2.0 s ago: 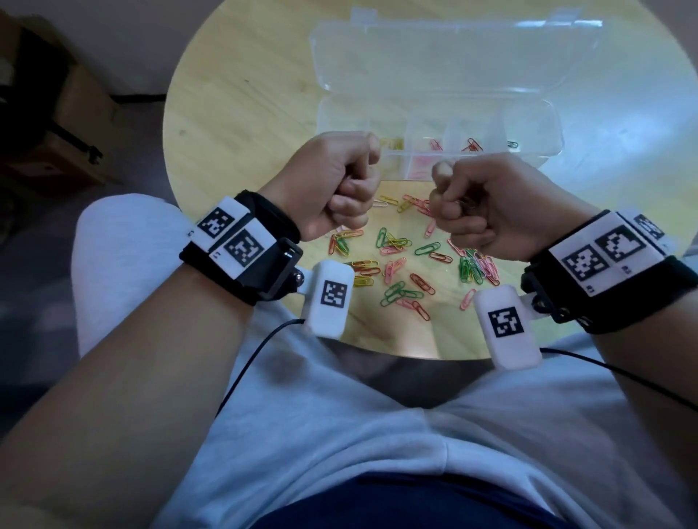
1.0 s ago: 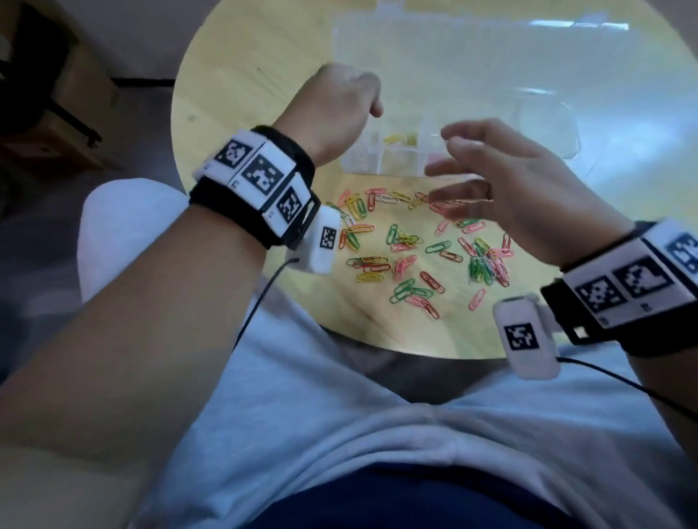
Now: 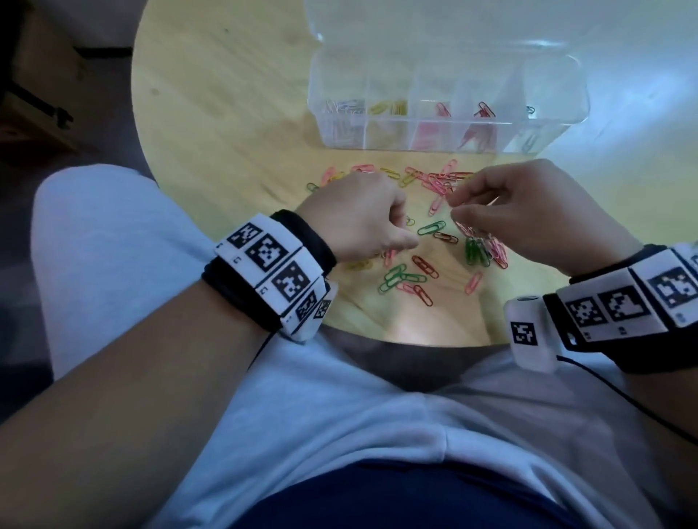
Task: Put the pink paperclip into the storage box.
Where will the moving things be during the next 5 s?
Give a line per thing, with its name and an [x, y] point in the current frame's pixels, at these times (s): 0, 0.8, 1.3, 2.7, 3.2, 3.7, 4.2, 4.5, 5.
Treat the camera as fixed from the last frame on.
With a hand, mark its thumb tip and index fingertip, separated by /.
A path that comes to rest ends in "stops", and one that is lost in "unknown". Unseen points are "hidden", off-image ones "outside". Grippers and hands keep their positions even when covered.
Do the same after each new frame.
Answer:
left hand: [419, 236]/[395, 235] [393, 231]/[391, 235] [390, 208]/[389, 229] [411, 211]/[397, 222] [386, 193]/[406, 191] [395, 196]/[408, 213] [431, 146]/[396, 155] [447, 79]/[414, 89] [487, 68]/[472, 86]
right hand: [451, 211]/[450, 209] [462, 293]/[467, 274] [447, 287]/[465, 277] [506, 202]/[477, 205] [456, 229]/[464, 233] [487, 193]/[496, 200] [526, 73]/[542, 43] [443, 53]/[429, 65] [584, 42]/[582, 12]

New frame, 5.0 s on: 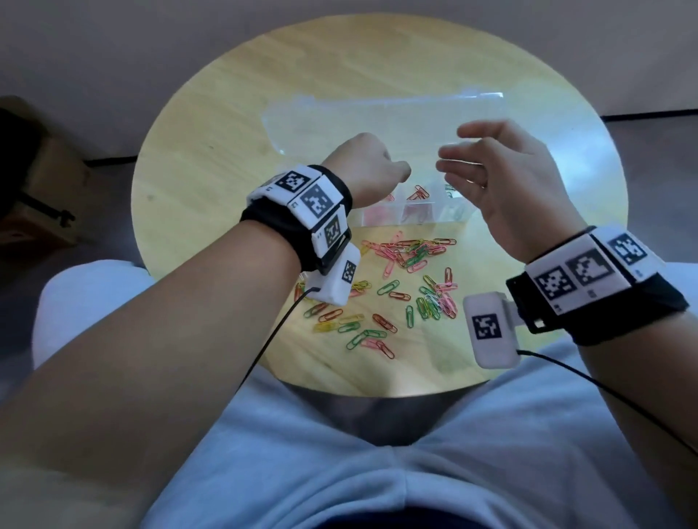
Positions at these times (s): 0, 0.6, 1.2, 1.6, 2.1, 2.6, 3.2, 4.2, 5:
left hand: [407, 167]/[400, 178] [402, 271]/[409, 271] [381, 278]/[379, 277] [368, 281]/[380, 275] [353, 258]/[356, 268] [340, 253]/[366, 266] [333, 227]/[336, 232] [323, 291]/[312, 282] [324, 278]/[321, 271]
right hand: [465, 149]/[459, 132] [448, 256]/[435, 258] [417, 280]/[424, 273] [413, 283]/[421, 277] [403, 283]/[411, 276] [415, 277]/[420, 275] [414, 262]/[424, 274] [416, 265]/[402, 265] [399, 265]/[405, 264]

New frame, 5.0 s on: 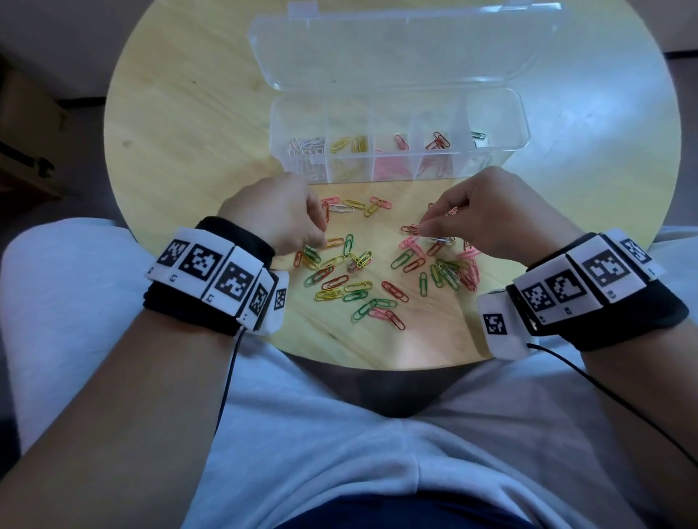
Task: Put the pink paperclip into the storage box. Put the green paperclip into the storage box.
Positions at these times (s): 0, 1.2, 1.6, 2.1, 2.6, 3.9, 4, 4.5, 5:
left hand: [329, 241]/[326, 234] [352, 256]/[338, 251] [370, 210]/[361, 225] [357, 210]/[375, 227] [375, 147]/[345, 162] [351, 248]/[348, 244] [341, 262]/[336, 257] [350, 263]/[366, 255] [339, 255]/[345, 242]
right hand: [415, 228]/[422, 226] [434, 209]/[449, 209] [435, 204]/[456, 198] [420, 183]/[425, 183] [397, 37]/[397, 82] [393, 289]/[393, 281] [392, 299]/[392, 285] [406, 287]/[413, 276] [415, 262]/[411, 258]

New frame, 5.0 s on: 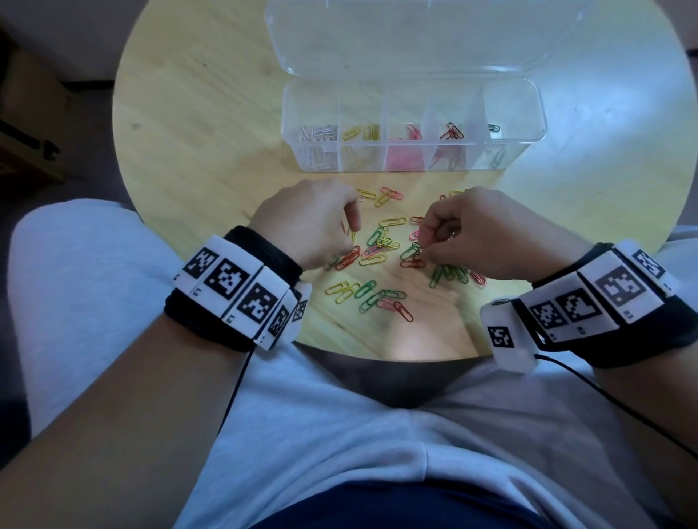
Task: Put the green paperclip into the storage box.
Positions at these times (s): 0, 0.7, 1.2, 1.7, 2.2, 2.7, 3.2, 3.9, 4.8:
left hand: [349, 244]/[355, 230] [354, 240]/[358, 244] [349, 227]/[350, 242] [360, 264]/[348, 254] [360, 264]/[349, 257] [366, 235]/[341, 249] [365, 230]/[343, 256] [367, 198]/[338, 218] [383, 213]/[342, 230]
right hand: [425, 253]/[422, 248] [441, 219]/[424, 240] [412, 262]/[409, 262] [405, 271]/[410, 261] [404, 271]/[411, 259] [394, 268]/[404, 253] [388, 279]/[407, 269] [472, 168]/[490, 170] [410, 262]/[426, 258]

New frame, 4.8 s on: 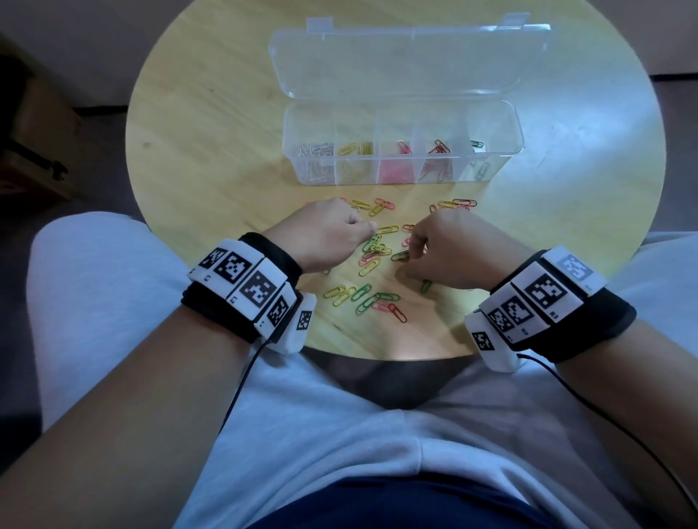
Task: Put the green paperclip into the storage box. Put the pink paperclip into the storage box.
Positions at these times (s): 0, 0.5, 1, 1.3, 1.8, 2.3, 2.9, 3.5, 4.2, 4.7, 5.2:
left hand: [376, 221]/[338, 235] [371, 214]/[343, 233] [369, 196]/[394, 223] [395, 146]/[403, 171] [467, 80]/[475, 95] [486, 105]/[481, 111] [366, 243]/[369, 240] [363, 247]/[379, 227] [359, 237]/[378, 249] [364, 265]/[369, 282] [387, 299]/[387, 294]
right hand: [403, 266]/[417, 263] [456, 196]/[459, 208] [456, 121]/[441, 129] [432, 104]/[436, 117] [521, 97]/[523, 88] [512, 130]/[502, 120] [420, 239]/[422, 242] [419, 252]/[426, 252] [430, 221]/[415, 218] [424, 216]/[414, 234] [412, 245]/[420, 243]

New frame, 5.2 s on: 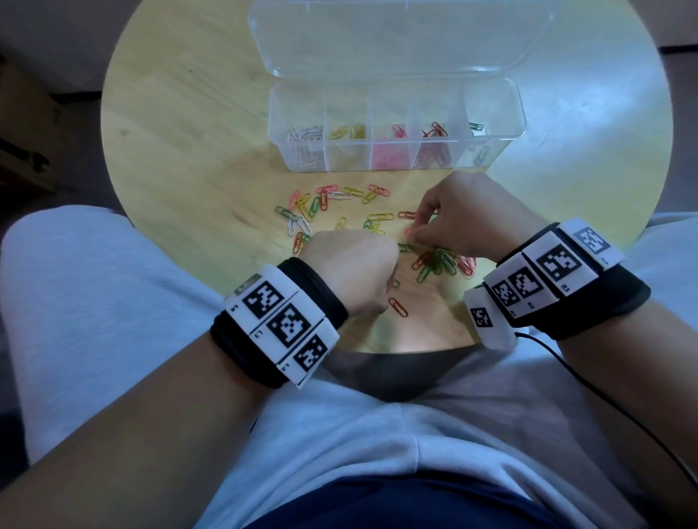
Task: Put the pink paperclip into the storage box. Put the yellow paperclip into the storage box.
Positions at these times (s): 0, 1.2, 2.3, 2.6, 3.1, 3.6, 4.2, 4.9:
pink paperclip: [411, 230] [448, 206] hidden hidden hidden hidden hidden hidden
left hand: [384, 291]/[383, 286] [369, 213]/[358, 209] [361, 130]/[389, 147] [401, 58]/[413, 76] [392, 125]/[406, 121] [348, 263]/[318, 264] [337, 276]/[327, 275] [338, 243]/[354, 251]
right hand: [409, 233]/[417, 231] [441, 192]/[442, 189] [421, 39]/[416, 54] [503, 90]/[485, 103] [452, 179]/[451, 179] [375, 245]/[368, 244] [381, 260]/[373, 254] [388, 243]/[398, 241]

